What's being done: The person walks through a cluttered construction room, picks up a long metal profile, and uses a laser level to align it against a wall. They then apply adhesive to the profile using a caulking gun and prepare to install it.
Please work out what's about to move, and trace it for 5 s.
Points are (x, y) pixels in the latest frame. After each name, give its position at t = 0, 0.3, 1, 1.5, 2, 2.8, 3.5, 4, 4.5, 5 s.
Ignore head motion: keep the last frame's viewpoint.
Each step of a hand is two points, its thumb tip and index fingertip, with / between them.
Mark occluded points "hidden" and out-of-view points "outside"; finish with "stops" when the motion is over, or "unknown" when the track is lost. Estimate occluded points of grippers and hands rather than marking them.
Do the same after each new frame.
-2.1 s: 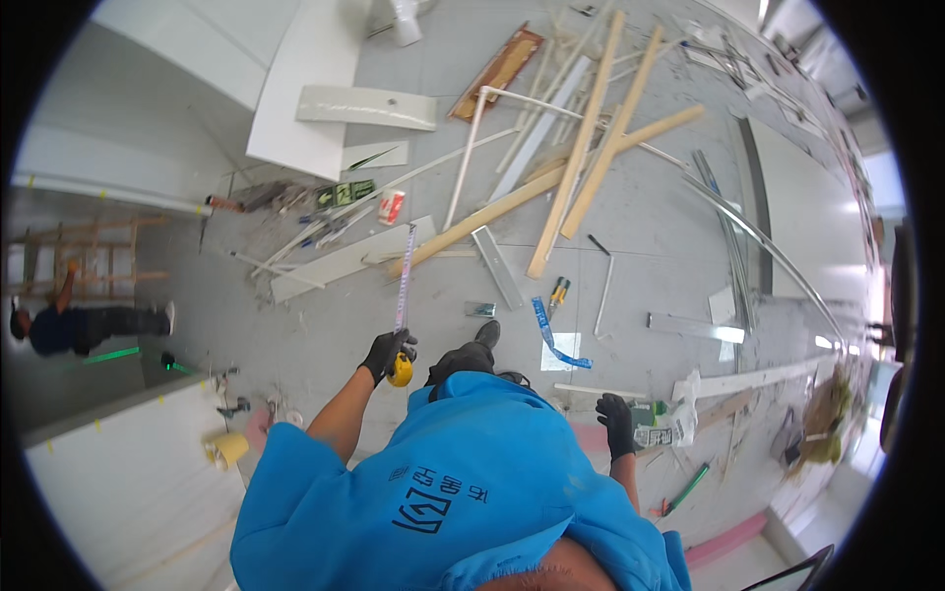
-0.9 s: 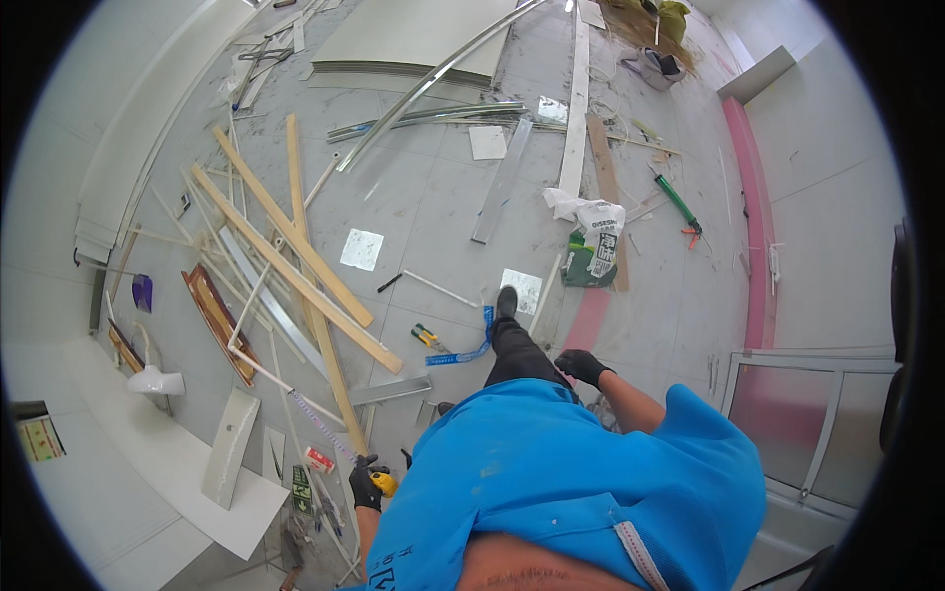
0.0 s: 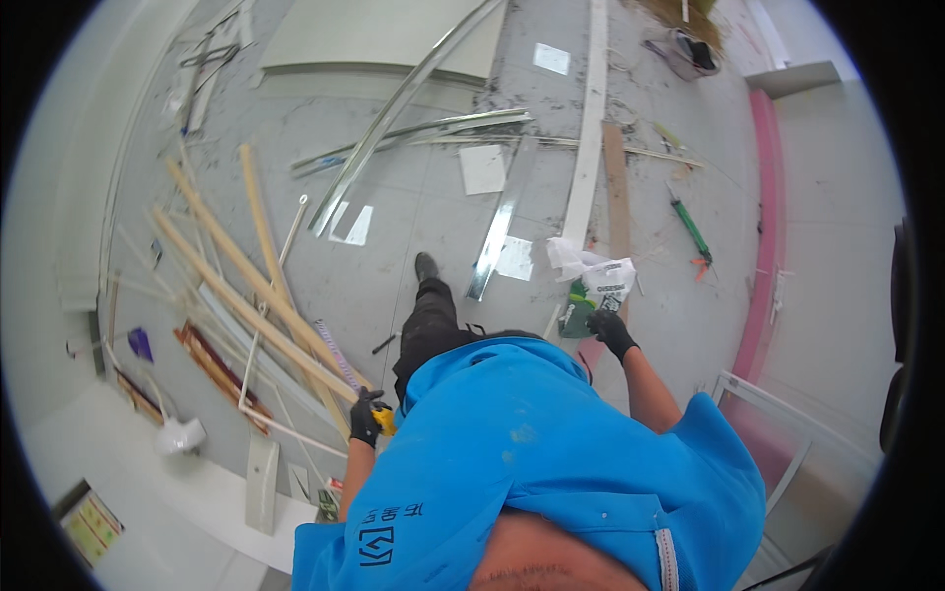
yellow tape measure: (382, 420) (301, 317) (436, 251) (527, 170) (556, 78) (609, 80) (530, 95) (502, 96) outside outside
left hand: (361, 385)/(380, 391) (279, 278)/(298, 282) (419, 211)/(436, 223) (506, 143)/(520, 157) (518, 64)/(534, 74) (579, 79)/(585, 80) (495, 98)/(504, 96) (470, 79)/(486, 88) outside outside
right hand: (592, 333)/(587, 321) (578, 293)/(577, 297) (668, 182)/(662, 185) (685, 81)/(681, 83) (623, 2)/(623, 9) outside outside outside unknown

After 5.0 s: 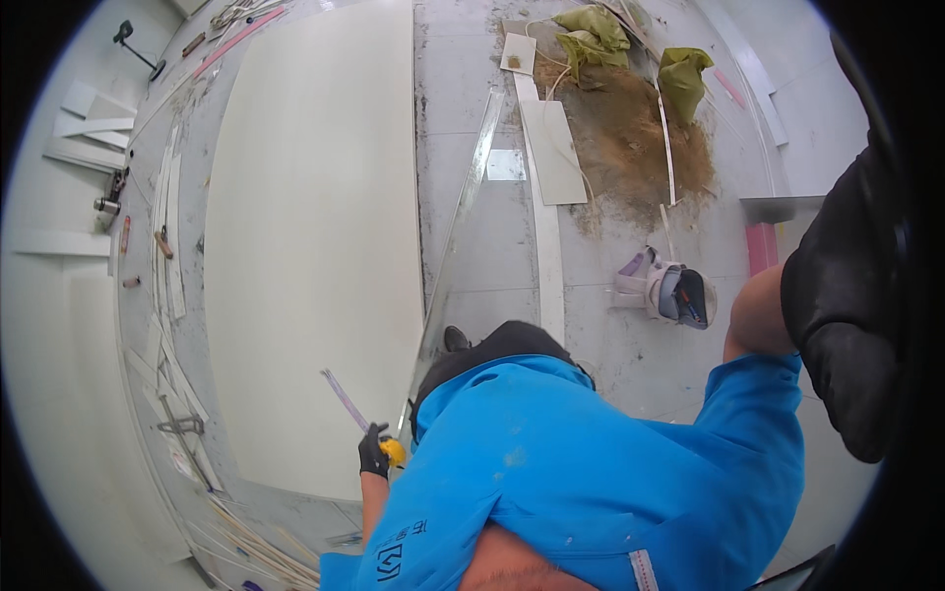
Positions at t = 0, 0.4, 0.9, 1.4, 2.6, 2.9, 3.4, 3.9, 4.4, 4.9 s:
yellow tape measure: (391, 452) (337, 237) (431, 292) (484, 414) (589, 476) (574, 506) (554, 519) (554, 498) (547, 510) (538, 497)
long metal profile with blue tape: (410, 515) (410, 515) (410, 515) (410, 515) (410, 515) (410, 515) (410, 515) (410, 515) (419, 503) (439, 543)
left hand: (372, 423)/(384, 424) (286, 207)/(322, 191) (392, 255)/(417, 251) (434, 413)/(445, 393) (574, 502)/(567, 488) (558, 527)/(554, 514) (539, 531)/(539, 520) (538, 505)/(542, 494) (546, 511)/(549, 507) (537, 504)/(540, 496)
right hand: (870, 336)/(868, 263) (793, 22)/outside outside (494, 301)/(465, 318) (390, 400)/(389, 402) (408, 371)/(406, 373) (398, 516)/(400, 510) (457, 448)/(456, 448) (461, 471)/(456, 463) (484, 506)/(480, 500)

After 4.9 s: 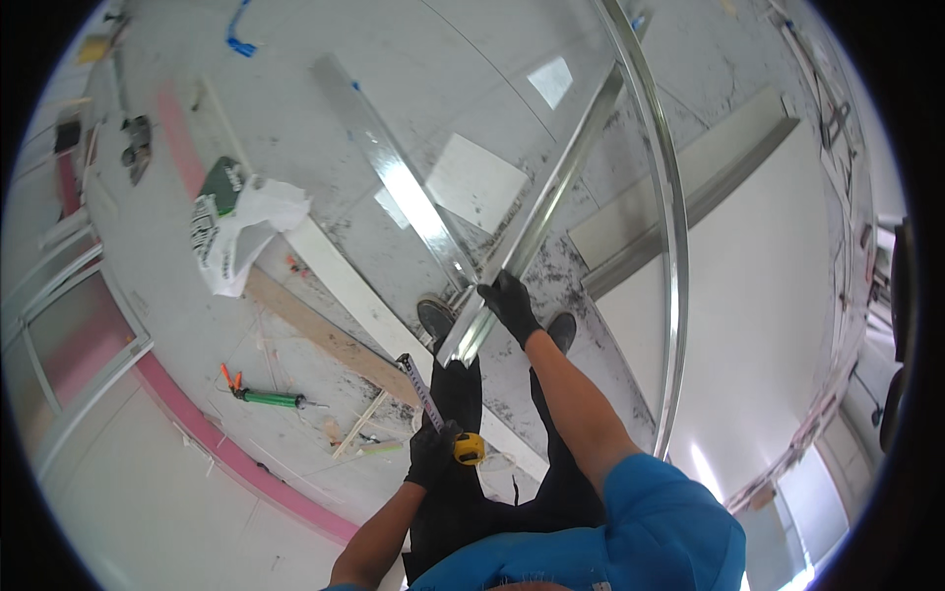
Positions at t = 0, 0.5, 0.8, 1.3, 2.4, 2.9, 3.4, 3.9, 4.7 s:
yellow tape measure: (467, 448) (424, 467) (321, 512) (69, 339) hidden hidden hidden hidden hidden
long metal profile with blue tape: (546, 207) (466, 285) (292, 344) hidden hidden hidden hidden hidden hidden
left hand: (450, 429)/(453, 430) (394, 452)/(409, 441) (277, 476)/(282, 452) (45, 280)/(55, 280) unknown
right hand: (478, 286)/(489, 285) (445, 306)/(448, 308) (358, 285)/(353, 302) unknown

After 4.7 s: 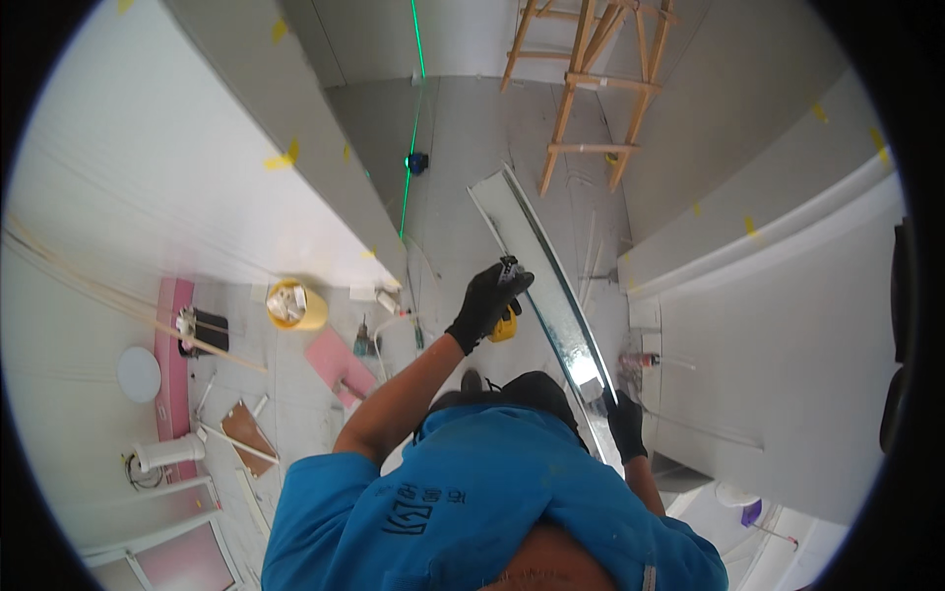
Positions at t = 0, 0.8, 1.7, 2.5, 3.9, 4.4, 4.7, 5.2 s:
yellow tape measure: (502, 324) (474, 147) (421, 57) (386, 29) outside outside outside (415, 13)
long metal profile with blue tape: (565, 325) (568, 54) outside outside outside outside outside outside
left hand: (526, 280)/(521, 286) (480, 116)/(481, 123) (416, 44)/(417, 49) (391, 18)/(394, 22) outside outside outside (432, 5)/(433, 10)
right hand: (605, 395)/(609, 401) (597, 111)/(596, 118) outside outside outside outside outside outside

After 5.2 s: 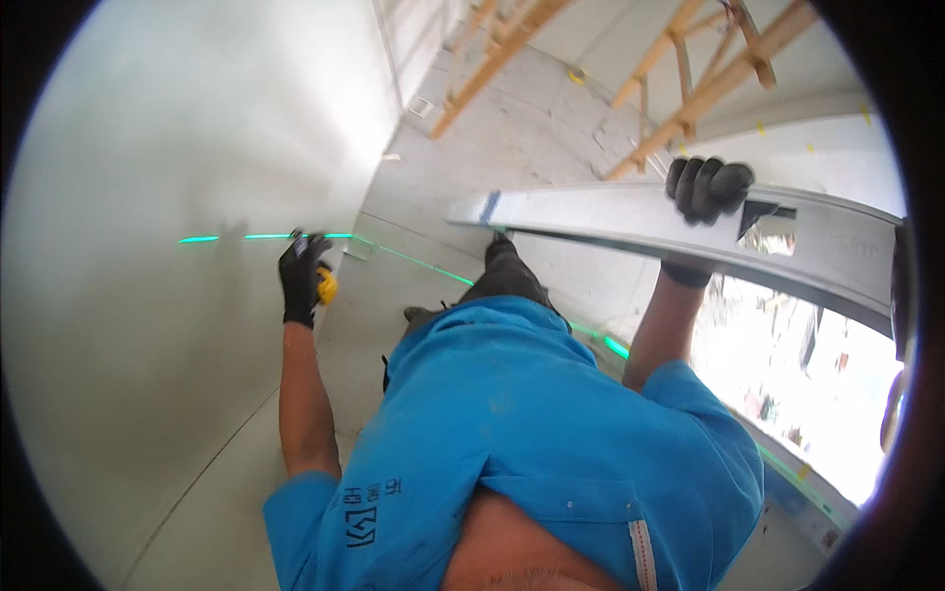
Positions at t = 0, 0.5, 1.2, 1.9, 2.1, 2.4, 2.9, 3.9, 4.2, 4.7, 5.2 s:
yellow tape measure: (325, 284) (414, 243) (444, 197) (616, 185) (664, 201) (734, 217) (764, 244) (798, 317) (805, 340) (807, 350) (808, 379)
long metal profile with blue tape: (672, 226) (705, 276) (716, 340) (746, 356) (743, 355) (745, 374) (745, 392) (756, 420) (757, 421) (766, 432) (756, 445)
left hand: (312, 240)/(317, 237) (427, 194)/(409, 184) (472, 181)/(469, 185) (652, 206)/(645, 205) (681, 205)/(673, 204) (744, 217)/(738, 214) (769, 251)/(760, 249) (801, 318)/(799, 317) (811, 336)/(808, 335) (812, 347)/(808, 351) (812, 380)/(808, 381)
right hand: (764, 196)/(726, 210) (810, 293)/(800, 305) (775, 374)/(778, 358) (759, 377)/(763, 366) (754, 399)/(761, 383) (748, 420)/(755, 411) (748, 423)/(746, 418) (753, 449)/(751, 446) (752, 447)/(751, 445) (758, 460)/(758, 457) (745, 477)/(745, 474)

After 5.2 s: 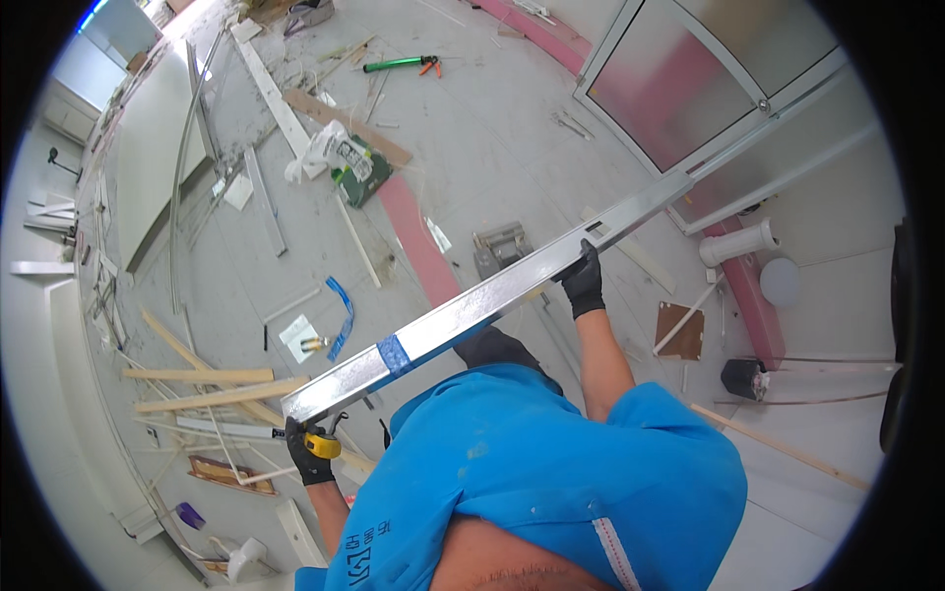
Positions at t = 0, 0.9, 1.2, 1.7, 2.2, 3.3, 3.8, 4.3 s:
yellow tape measure: (320, 445) (363, 192) (410, 83) (415, 64) (438, 58) (478, 86) (476, 95) (457, 90)
long metal profile with blue tape: (505, 290) (495, 73) (465, 32) (421, 20) (411, 29) (416, 66) (429, 81) (393, 59)
left hand: (286, 417)/(298, 414) (379, 166)/(358, 162) (422, 87)/(395, 66) (423, 62)/(392, 63) (447, 51)/(418, 66) (480, 83)/(467, 93) (472, 94)/(468, 102) (462, 84)/(443, 100)
right hand: (583, 241)/(569, 235) (514, 60)/(511, 57) (469, 38)/(476, 23) (423, 28)/(423, 16) (418, 29)/(408, 21) (400, 51)/(400, 57) (403, 63)/(405, 68) (367, 39)/(365, 45)

